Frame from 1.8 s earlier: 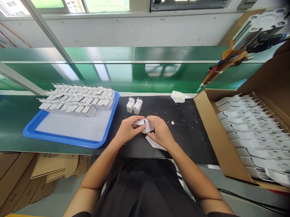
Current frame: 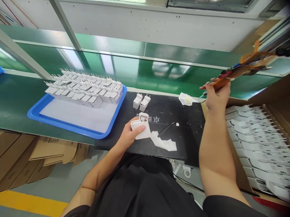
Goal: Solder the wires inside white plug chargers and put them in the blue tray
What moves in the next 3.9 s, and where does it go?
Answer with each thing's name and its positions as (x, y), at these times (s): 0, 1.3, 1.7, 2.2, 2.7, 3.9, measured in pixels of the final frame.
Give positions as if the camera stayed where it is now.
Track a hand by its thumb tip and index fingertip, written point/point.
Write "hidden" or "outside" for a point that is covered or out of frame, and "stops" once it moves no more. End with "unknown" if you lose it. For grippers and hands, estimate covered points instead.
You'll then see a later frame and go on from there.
white plug charger: (141, 128) (147, 125) (150, 126) (150, 126) (155, 127) (149, 124)
gold dispenser gun with teal nozzle: (240, 70) (234, 120) hidden hidden hidden (245, 124)
left hand: (146, 127)/(146, 121) (152, 131)/(150, 121) (155, 131)/(154, 121) (156, 132)/(153, 121) (164, 135)/(158, 125) (154, 130)/(148, 120)
right hand: (206, 82)/(214, 81) (175, 132)/(200, 108) (177, 131)/(201, 109) (177, 135)/(202, 111) (172, 140)/(194, 113) (198, 133)/(209, 113)

